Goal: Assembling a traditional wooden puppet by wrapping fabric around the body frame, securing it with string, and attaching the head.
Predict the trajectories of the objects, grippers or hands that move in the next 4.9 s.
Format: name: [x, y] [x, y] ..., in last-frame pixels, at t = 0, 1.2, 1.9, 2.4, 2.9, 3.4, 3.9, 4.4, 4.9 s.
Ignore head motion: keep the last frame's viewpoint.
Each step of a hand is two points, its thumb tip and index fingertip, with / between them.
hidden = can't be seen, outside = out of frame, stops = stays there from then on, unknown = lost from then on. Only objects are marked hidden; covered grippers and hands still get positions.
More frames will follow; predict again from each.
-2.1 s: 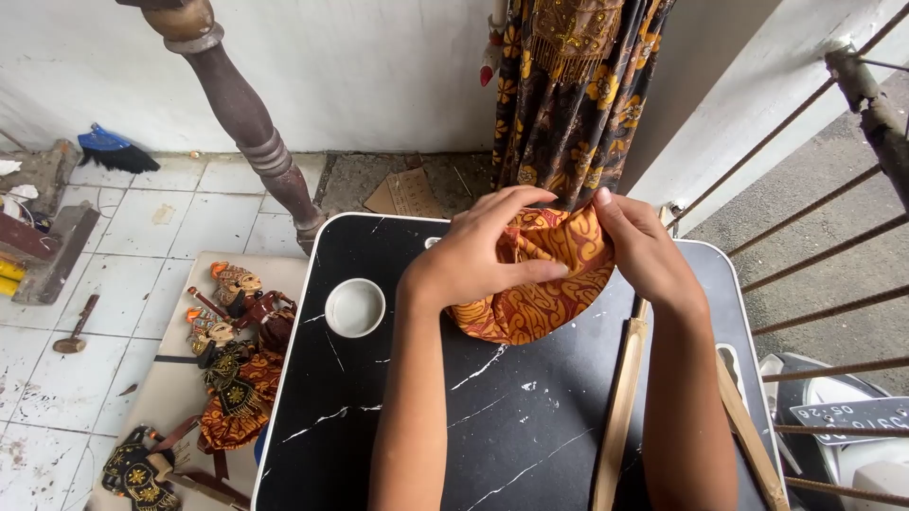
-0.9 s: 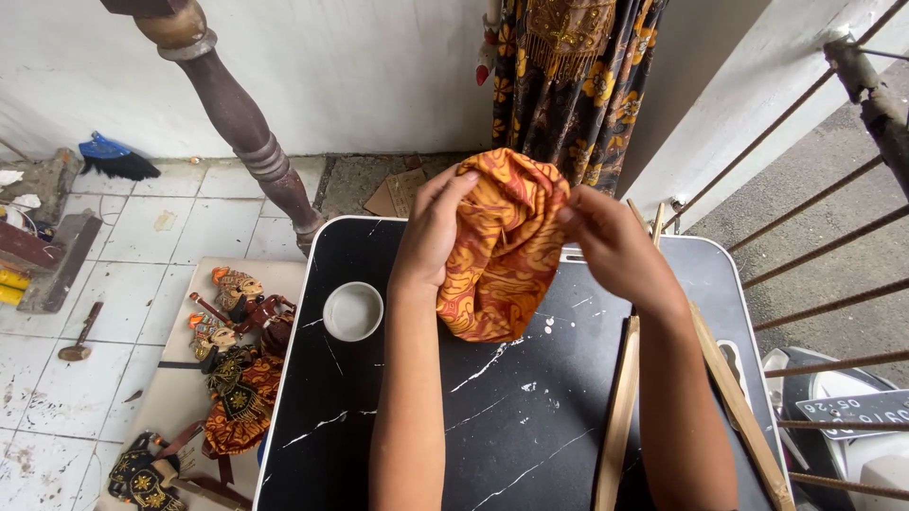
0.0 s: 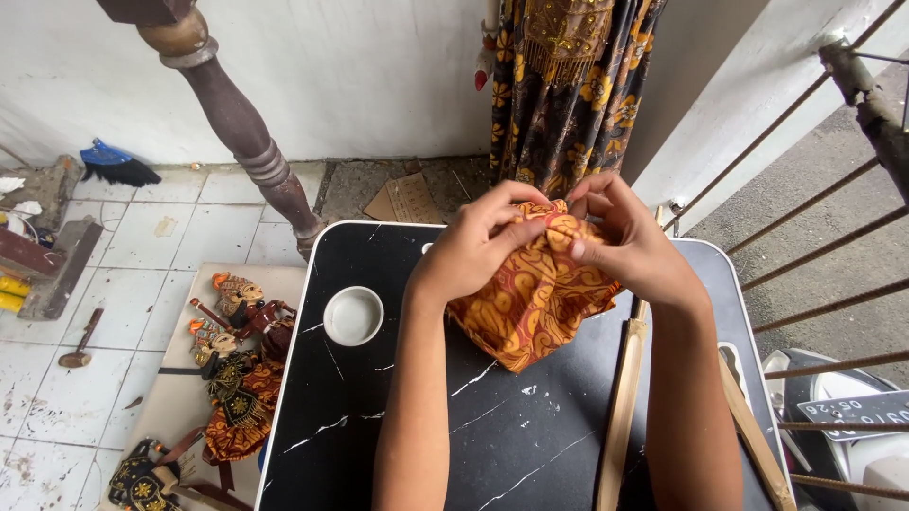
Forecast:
orange and red batik fabric: [537, 288] [527, 287] [523, 265] [546, 274] [534, 271] [552, 276] [555, 289] [544, 260] [549, 276]
left hand: [546, 222]/[556, 197] [550, 238]/[549, 223] [490, 168]/[502, 195] [555, 242]/[550, 176] [479, 167]/[494, 197] [514, 182]/[492, 182] [534, 218]/[533, 224] [484, 174]/[499, 195] [512, 209]/[495, 194]
right hand: [560, 252]/[565, 198] [565, 215]/[552, 225] [564, 224]/[566, 219] [585, 198]/[563, 214] [552, 249]/[572, 204] [590, 199]/[578, 213] [562, 208]/[557, 217] [570, 231]/[581, 206] [575, 238]/[568, 223]

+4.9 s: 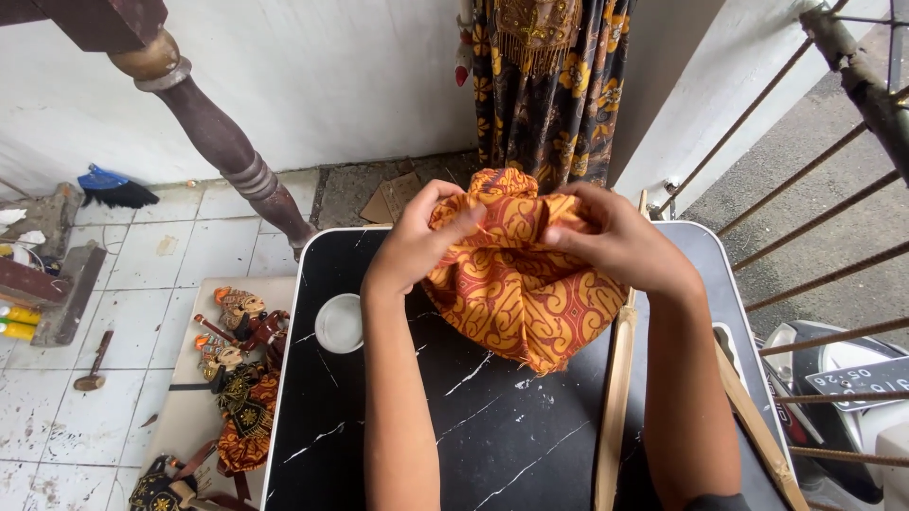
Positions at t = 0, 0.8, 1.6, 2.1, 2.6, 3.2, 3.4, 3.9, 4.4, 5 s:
orange and red batik fabric: [523, 274] [525, 240] [541, 270] [524, 250] [531, 258] [541, 270] [529, 261] [528, 274] [541, 274] [537, 272]
left hand: [479, 211]/[465, 196] [466, 162]/[484, 174] [521, 212]/[526, 231] [467, 171]/[482, 183] [469, 193]/[457, 162] [519, 209]/[529, 215] [488, 186]/[504, 193] [478, 202]/[489, 196] [533, 237]/[521, 197] [497, 208]/[506, 222]
right hand: [544, 234]/[539, 220] [557, 208]/[551, 202] [557, 192]/[538, 194] [555, 226]/[546, 199] [586, 212]/[553, 186] [547, 212]/[539, 183] [523, 246]/[541, 177] [589, 212]/[556, 181] [570, 205]/[537, 201] [564, 196]/[545, 218]

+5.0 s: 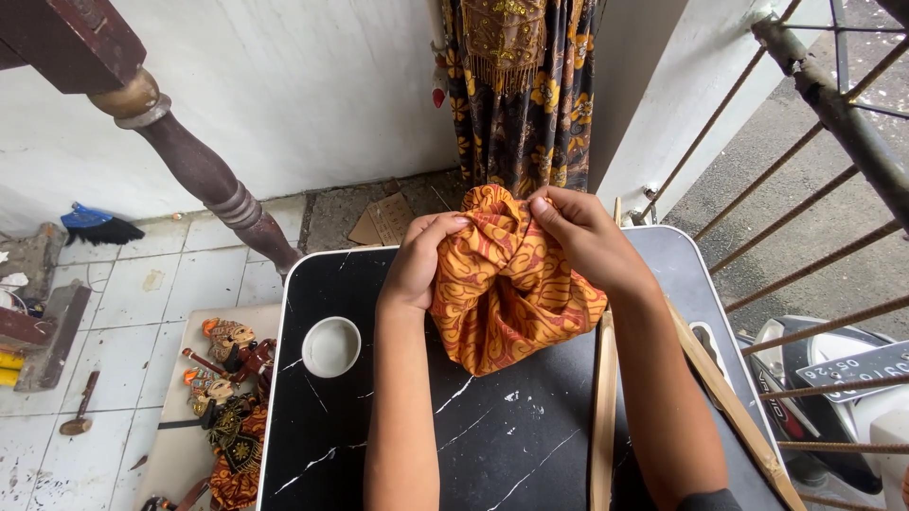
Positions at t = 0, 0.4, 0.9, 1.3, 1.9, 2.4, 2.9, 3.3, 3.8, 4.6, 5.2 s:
orange and red batik fabric: [511, 280] [502, 279] [490, 251] [498, 256] [500, 269] [490, 270] [496, 284] [503, 275] [506, 285] [507, 275] [512, 274]
left hand: [468, 220]/[478, 233] [461, 202]/[483, 217] [425, 185]/[441, 181] [435, 204]/[432, 199] [471, 225]/[472, 190] [455, 261]/[453, 192] [483, 218]/[485, 216] [454, 247]/[461, 212] [484, 219]/[493, 226] [431, 187]/[444, 182] [496, 222]/[476, 200]
right hand: [532, 206]/[516, 228] [543, 193]/[535, 170] [527, 224]/[516, 192] [549, 183]/[533, 174] [489, 242]/[523, 160] [553, 221]/[523, 197] [504, 239]/[516, 171] [560, 221]/[529, 189] [542, 231]/[511, 196] [545, 227]/[518, 195] [551, 211]/[521, 190]

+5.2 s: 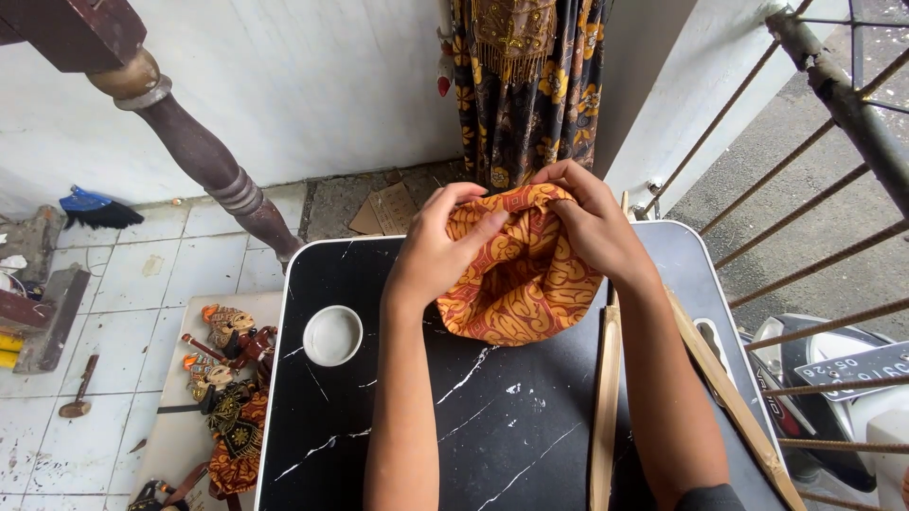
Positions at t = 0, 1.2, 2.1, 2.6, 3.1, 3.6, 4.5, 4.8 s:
orange and red batik fabric: [520, 265] [510, 275] [523, 282] [517, 268] [514, 275] [536, 282] [519, 258] [512, 261]
left hand: [506, 213]/[485, 189] [458, 177]/[478, 200] [504, 206]/[490, 182] [474, 187]/[485, 179] [452, 194]/[457, 177] [531, 256]/[506, 174] [491, 203]/[489, 218] [494, 202]/[495, 213]
right hand: [561, 202]/[531, 180] [514, 215]/[517, 174] [545, 200]/[528, 188] [510, 227]/[524, 162] [570, 195]/[544, 161] [553, 179]/[532, 179] [557, 209]/[547, 163] [523, 227]/[528, 162]

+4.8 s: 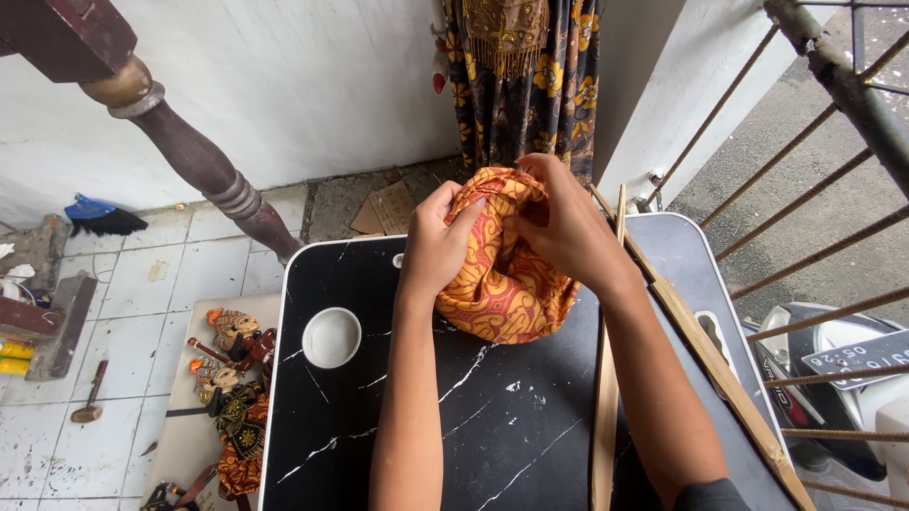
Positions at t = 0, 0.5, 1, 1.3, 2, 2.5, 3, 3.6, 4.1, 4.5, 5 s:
orange and red batik fabric: [504, 258] [513, 268] [517, 273] [503, 253] [499, 255] [501, 276] [498, 262] [520, 264] [504, 256] [511, 275] [498, 256]
left hand: [485, 199]/[486, 210] [485, 219]/[490, 258] [511, 236]/[505, 198] [461, 189]/[468, 189] [442, 218]/[447, 207] [484, 200]/[491, 211] [436, 190]/[445, 199] [495, 250]/[488, 196] [449, 228]/[461, 196] [493, 215]/[502, 211] [450, 185]/[463, 190]
right hand: [515, 224]/[519, 158] [564, 203]/[527, 167] [530, 206]/[512, 167] [497, 225]/[519, 137] [558, 209]/[519, 173] [509, 222]/[497, 179] [540, 207]/[517, 191] [535, 200]/[512, 174] [538, 229]/[522, 190] [542, 227]/[517, 204] [535, 229]/[529, 192]

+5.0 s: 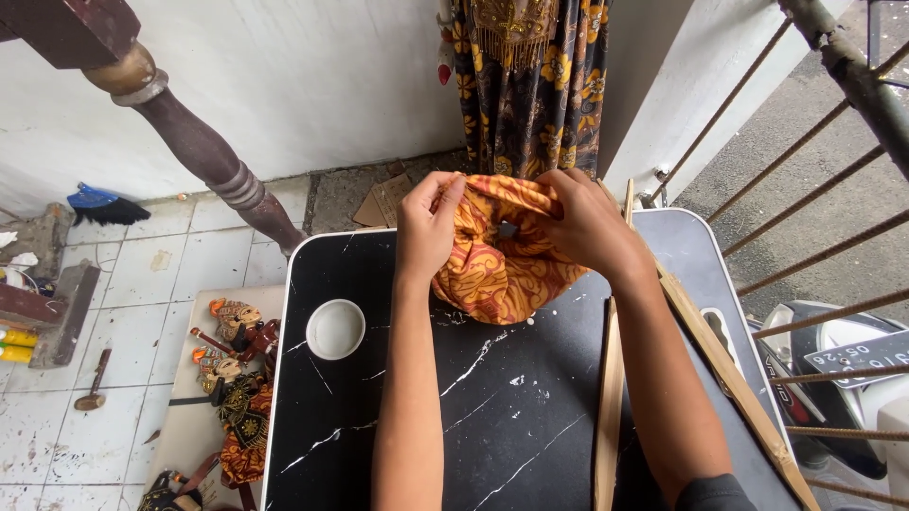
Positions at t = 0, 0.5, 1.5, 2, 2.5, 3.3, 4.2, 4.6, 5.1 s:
orange and red batik fabric: [504, 250] [508, 235] [516, 273] [513, 280] [514, 283] [496, 261] [498, 261] [498, 258] [507, 276]
left hand: [457, 177]/[469, 183] [445, 188]/[449, 185] [484, 229]/[505, 227] [469, 184]/[493, 230] [500, 206]/[508, 195] [451, 190]/[459, 205] [460, 187]/[476, 221] [454, 180]/[464, 217] [469, 263]/[468, 216]
right hand: [542, 224]/[536, 185] [553, 202]/[544, 162] [557, 236]/[530, 200] [526, 229]/[528, 218] [534, 192]/[518, 193] [528, 209]/[504, 188] [493, 232]/[506, 172] [523, 217]/[512, 193] [515, 248]/[514, 207]

